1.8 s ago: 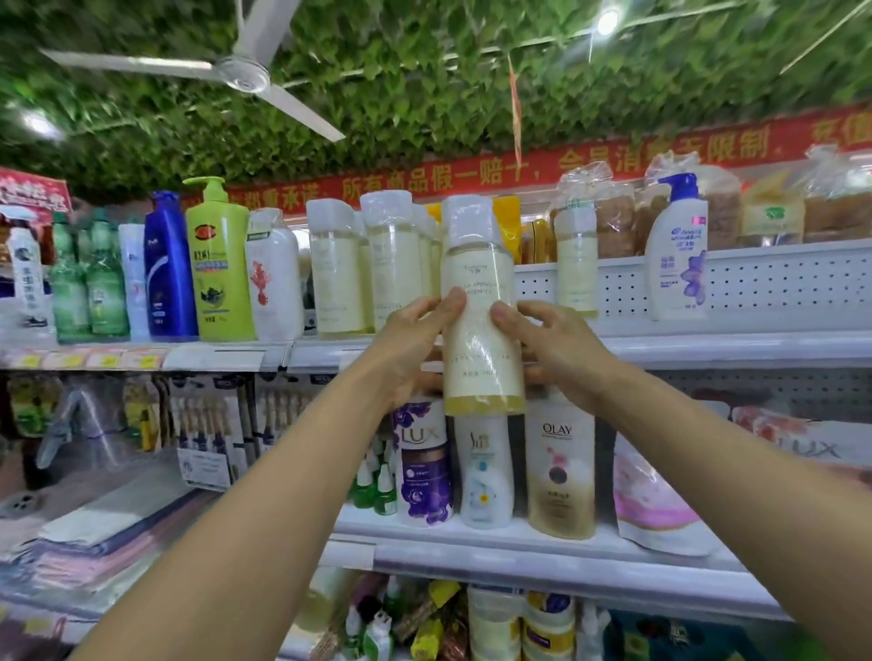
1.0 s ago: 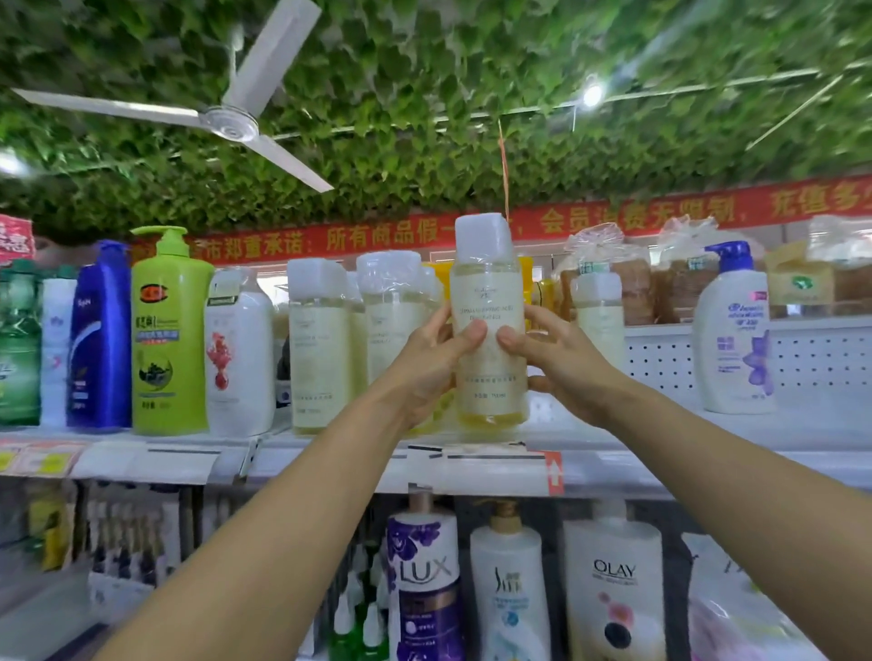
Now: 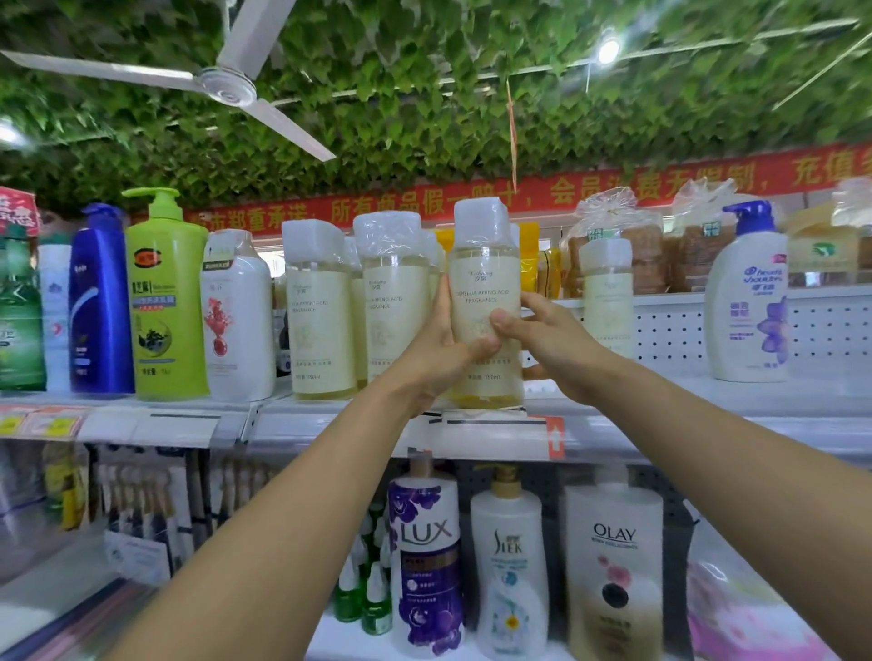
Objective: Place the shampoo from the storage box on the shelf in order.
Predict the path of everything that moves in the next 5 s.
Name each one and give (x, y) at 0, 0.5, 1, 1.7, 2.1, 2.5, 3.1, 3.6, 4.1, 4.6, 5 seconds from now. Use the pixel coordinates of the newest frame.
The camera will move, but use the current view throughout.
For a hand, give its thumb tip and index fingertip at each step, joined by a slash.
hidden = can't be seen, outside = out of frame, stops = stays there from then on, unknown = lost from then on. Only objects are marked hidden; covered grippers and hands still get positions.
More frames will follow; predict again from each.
pale yellow shampoo bottle with white cap: (485, 304) (474, 304) (472, 309) (486, 315) (583, 370) stops
left hand: (507, 335)/(467, 266) (501, 336)/(462, 274) (511, 370)/(494, 317) (489, 342)/(442, 303) (553, 428)/(546, 408) (623, 568)/(629, 550) outside outside outside outside outside
right hand: (493, 310)/(495, 295) (489, 312)/(493, 298) (493, 315)/(488, 314) (569, 324)/(560, 302) (661, 423)/(637, 409) (745, 580)/(710, 557) outside outside unknown

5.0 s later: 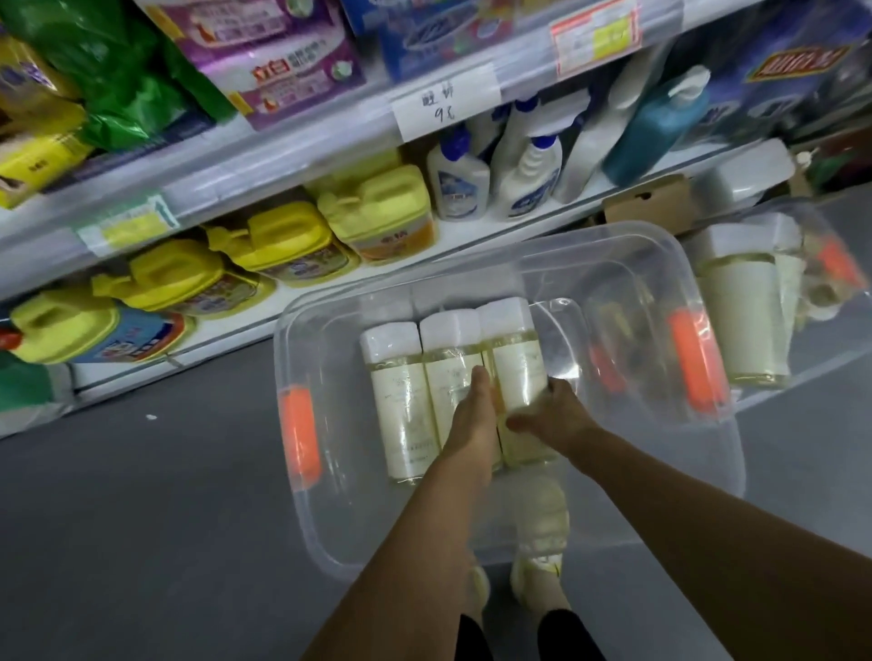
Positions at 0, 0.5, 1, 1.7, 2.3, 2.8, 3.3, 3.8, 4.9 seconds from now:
pale yellow shampoo bottle with white cap: (518, 379) (520, 378) (515, 381) (216, 516) hidden hidden hidden hidden hidden
left hand: (480, 368)/(495, 387) (487, 391)/(500, 395) (498, 359)/(507, 380) (5, 443)/(302, 408) unknown
right hand: (508, 428)/(528, 394) (498, 430)/(535, 392) (491, 453)/(545, 397) (215, 545)/(253, 446) unknown

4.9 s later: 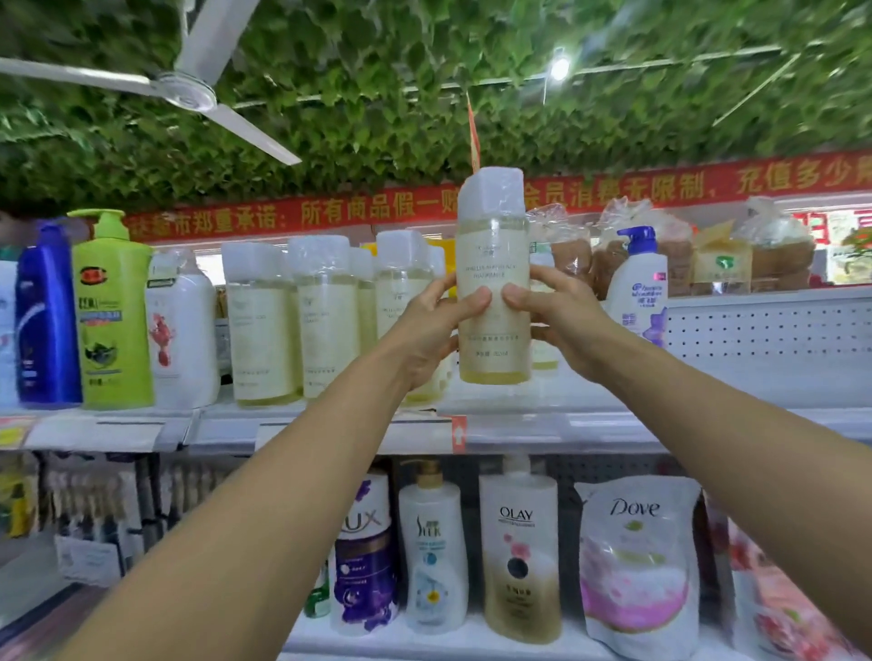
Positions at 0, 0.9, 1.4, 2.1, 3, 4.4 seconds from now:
pale yellow shampoo bottle with white cap: (493, 278) (494, 313) (490, 313) (490, 311) (501, 331) (501, 331)
left hand: (490, 294)/(475, 277) (511, 367)/(495, 336) (505, 361)/(476, 338) (502, 367)/(473, 341) (581, 518)/(588, 515) outside
right hand: (500, 290)/(500, 270) (494, 355)/(509, 329) (491, 352)/(501, 336) (501, 364)/(503, 358) (669, 531)/(645, 513) outside

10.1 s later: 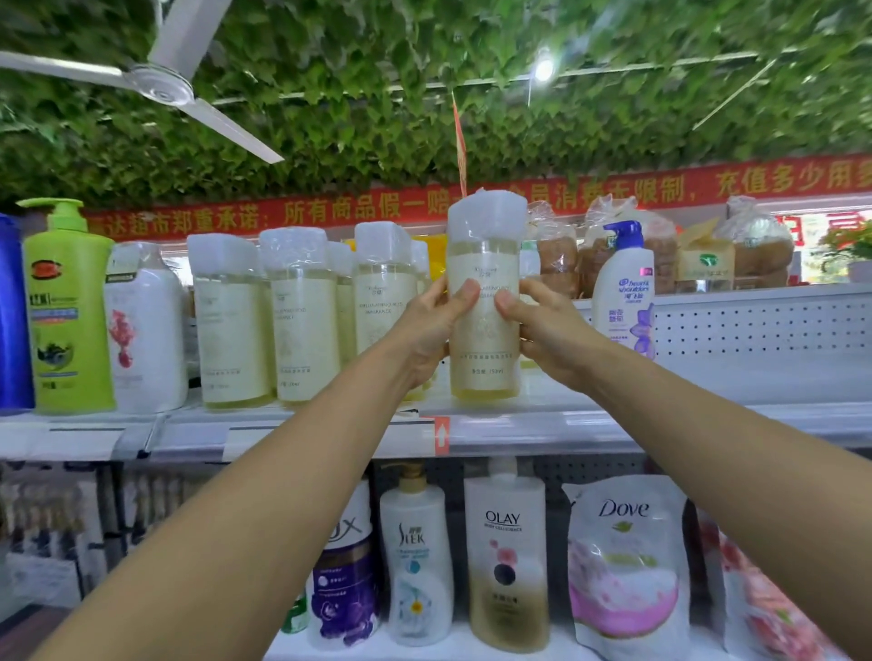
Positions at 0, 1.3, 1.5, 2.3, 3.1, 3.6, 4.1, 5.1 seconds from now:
pale yellow shampoo bottle with white cap: (485, 297) (477, 308) (477, 308) (485, 335) stops
left hand: (479, 281)/(478, 276) (498, 359)/(460, 301) (494, 361)/(459, 303) (469, 330)/(453, 310) outside outside outside outside
right hand: (492, 292)/(489, 284) (480, 318)/(484, 309) (479, 319)/(483, 311) (519, 326)/(512, 312) outside outside outside outside

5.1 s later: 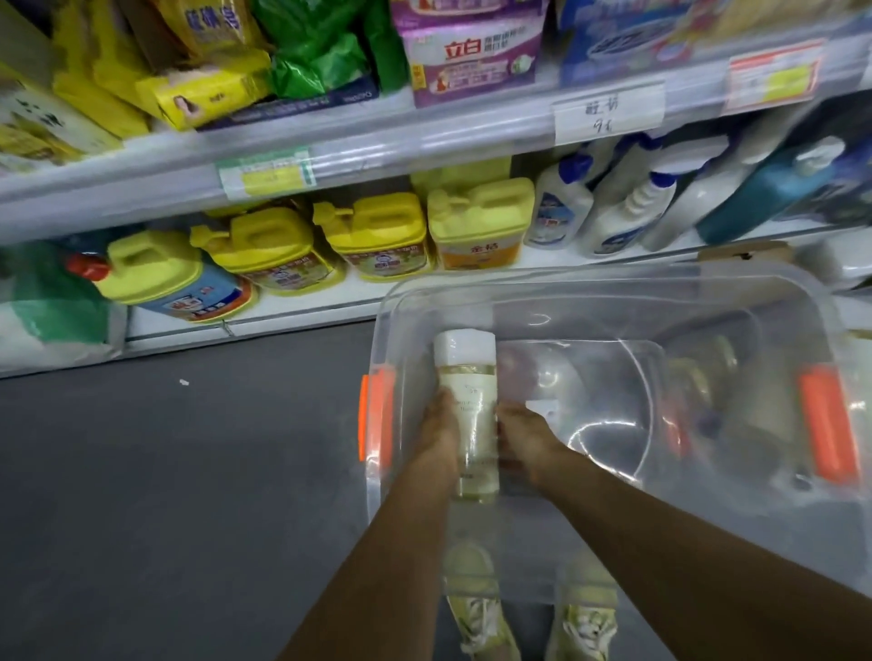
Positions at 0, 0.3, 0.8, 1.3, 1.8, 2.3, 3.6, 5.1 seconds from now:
pale yellow shampoo bottle with white cap: (469, 413) (479, 416) (553, 427) hidden hidden hidden hidden hidden
left hand: (445, 386)/(460, 405) (449, 379)/(478, 405) (497, 365)/(533, 414) unknown
right hand: (493, 410)/(477, 415) (502, 414)/(498, 403) (576, 401)/(577, 389) unknown

